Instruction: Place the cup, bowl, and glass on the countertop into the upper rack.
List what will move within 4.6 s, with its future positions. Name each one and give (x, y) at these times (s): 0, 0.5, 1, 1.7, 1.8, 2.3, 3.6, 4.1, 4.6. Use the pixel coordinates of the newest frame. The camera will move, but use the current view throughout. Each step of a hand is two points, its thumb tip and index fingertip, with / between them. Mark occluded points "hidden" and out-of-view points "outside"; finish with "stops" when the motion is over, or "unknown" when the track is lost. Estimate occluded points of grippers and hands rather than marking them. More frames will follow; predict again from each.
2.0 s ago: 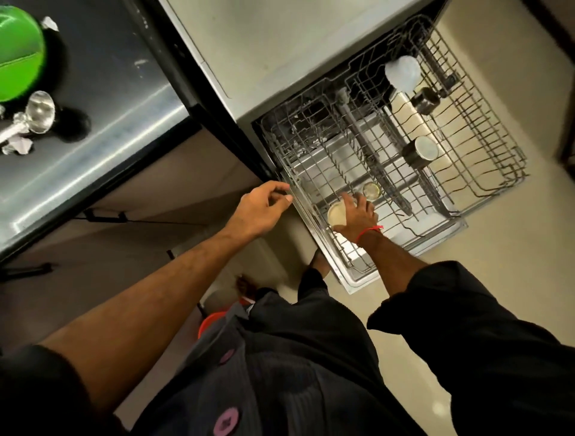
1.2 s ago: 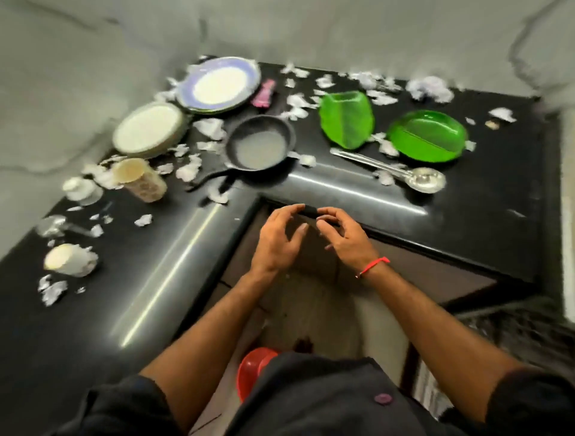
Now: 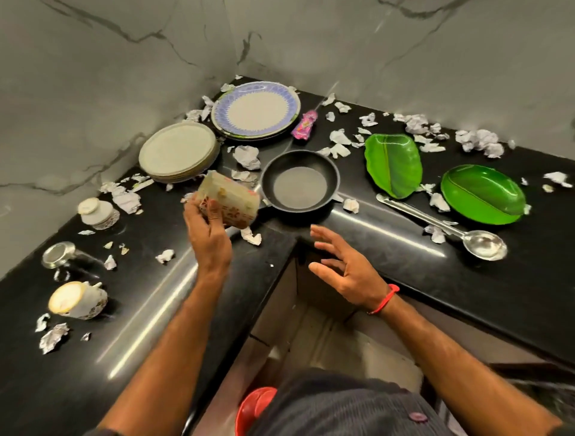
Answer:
cream mug with red flowers: (228, 200) (504, 367) outside outside outside stops
small white cup with yellowish base: (78, 300) hidden hidden hidden hidden hidden (73, 298) (270, 282) outside
left hand: (212, 198)/(211, 197) (496, 335)/(511, 366) outside outside outside (535, 400)/(534, 375) (97, 289)/(52, 287) (287, 250)/(303, 278) outside/(570, 419)
right hand: (311, 268)/(312, 228) (499, 398)/(569, 367) outside outside outside (566, 422)/(551, 391) (206, 303)/(184, 281) (316, 267)/(305, 261) outside/(545, 385)

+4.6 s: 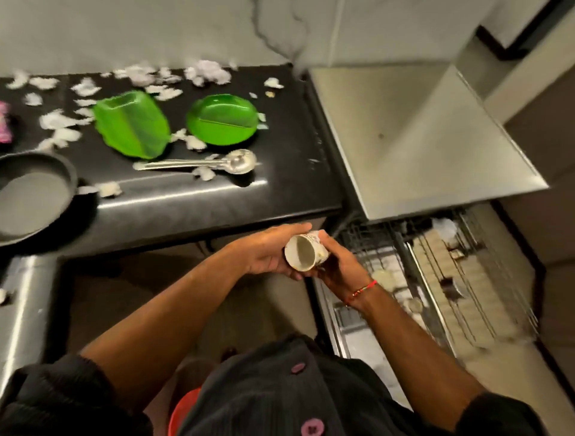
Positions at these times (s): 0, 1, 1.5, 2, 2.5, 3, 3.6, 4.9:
small white cup with yellowish base: (305, 251) (406, 284) stops
small steel cup: outside outside outside outside outside outside outside (407, 243)
left hand: (312, 226)/(315, 248) (421, 256)/(416, 257) (415, 250)/(411, 250) (328, 230)/(330, 225) (47, 298)/(38, 289) outside outside (380, 241)/(389, 248)
right hand: (318, 231)/(300, 238) (406, 289)/(411, 276) (417, 281)/(420, 270) (342, 227)/(333, 223) (76, 277)/(57, 274) outside outside (400, 264)/(411, 243)

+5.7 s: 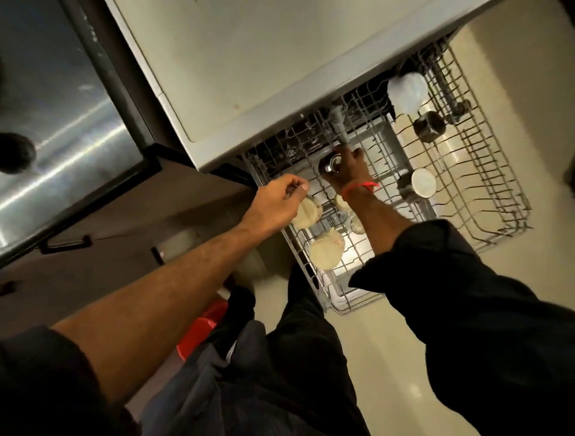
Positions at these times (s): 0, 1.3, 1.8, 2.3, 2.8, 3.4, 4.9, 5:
left hand: (306, 183)/(307, 183) (137, 222)/(133, 202) outside outside outside outside outside outside
right hand: (321, 176)/(335, 151) (147, 204)/(136, 198) outside outside outside outside outside outside

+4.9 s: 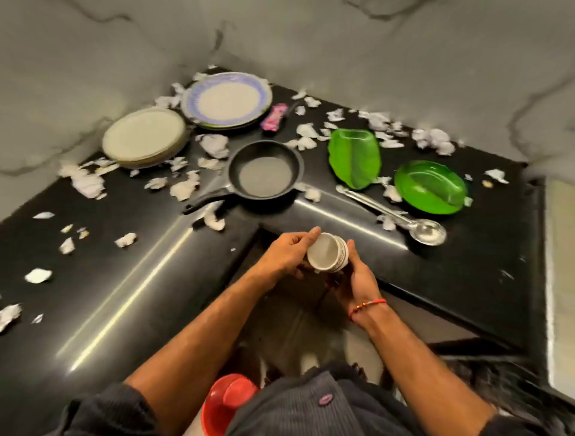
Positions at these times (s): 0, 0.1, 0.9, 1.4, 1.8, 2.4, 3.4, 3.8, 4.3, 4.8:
white teacup with patterned rim: (327, 253) (357, 260) outside outside (538, 422) (541, 428) stops
left hand: (320, 228)/(325, 245) (361, 236)/(363, 254) outside outside outside outside (323, 278)/(323, 257) (270, 241)/(262, 222) (265, 208)/(251, 192) (254, 196)/(243, 178)
right hand: (349, 241)/(325, 246) (385, 254)/(361, 256) outside outside (537, 434)/(553, 413) outside (349, 281)/(343, 260) (291, 240)/(285, 220) (301, 200)/(296, 180) (297, 188)/(292, 169)

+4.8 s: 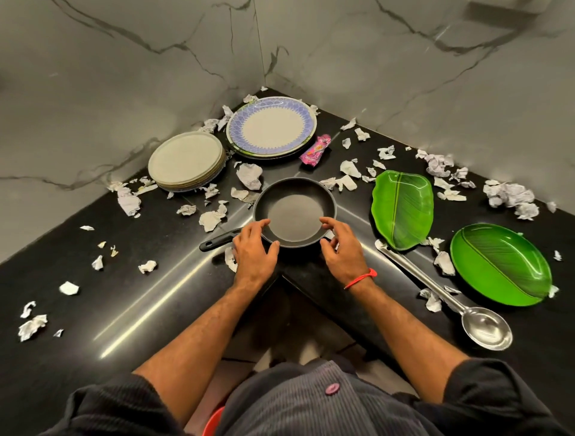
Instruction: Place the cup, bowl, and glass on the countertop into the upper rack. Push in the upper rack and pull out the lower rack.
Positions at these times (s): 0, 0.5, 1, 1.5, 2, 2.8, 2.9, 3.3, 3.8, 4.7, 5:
left hand: (276, 244)/(267, 221) (259, 254)/(255, 213) (323, 288)/(333, 247) (357, 316)/(381, 278) outside/(488, 394) outside outside outside outside outside outside
right hand: (324, 242)/(322, 220) (317, 245)/(319, 220) (378, 290)/(394, 265) (424, 341)/(447, 317) outside outside outside outside unknown

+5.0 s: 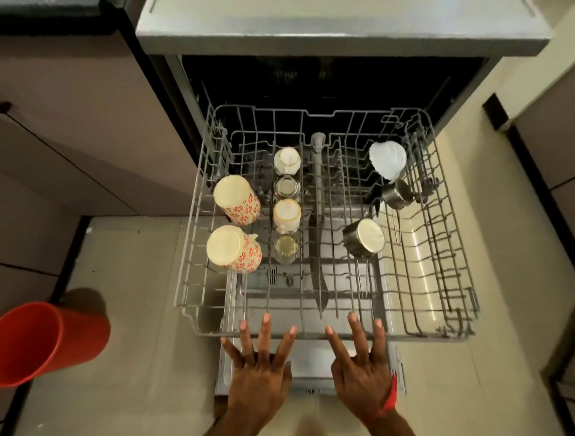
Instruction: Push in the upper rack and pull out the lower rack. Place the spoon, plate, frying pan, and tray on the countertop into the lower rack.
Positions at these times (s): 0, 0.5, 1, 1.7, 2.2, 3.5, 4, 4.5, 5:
upper wire dishwasher rack: (321, 225) (319, 147) (315, 105) (317, 118) stops
lower wire dishwasher rack: hidden hidden (301, 173) (301, 173) (300, 177) (309, 261) stops
left hand: (291, 361)/(288, 320) (288, 251)/(285, 196) (293, 191)/(285, 126) (266, 205)/(274, 171) (263, 216)/(270, 194) (260, 371)/(264, 333) (242, 385)/(245, 324) outside outside
right hand: (342, 353)/(332, 323) (340, 244)/(331, 197) (333, 177)/(322, 126) (316, 213)/(309, 177) (309, 203)/(311, 190) (319, 346)/(319, 332) (317, 361)/(312, 320) (17, 311)/(9, 235) outside

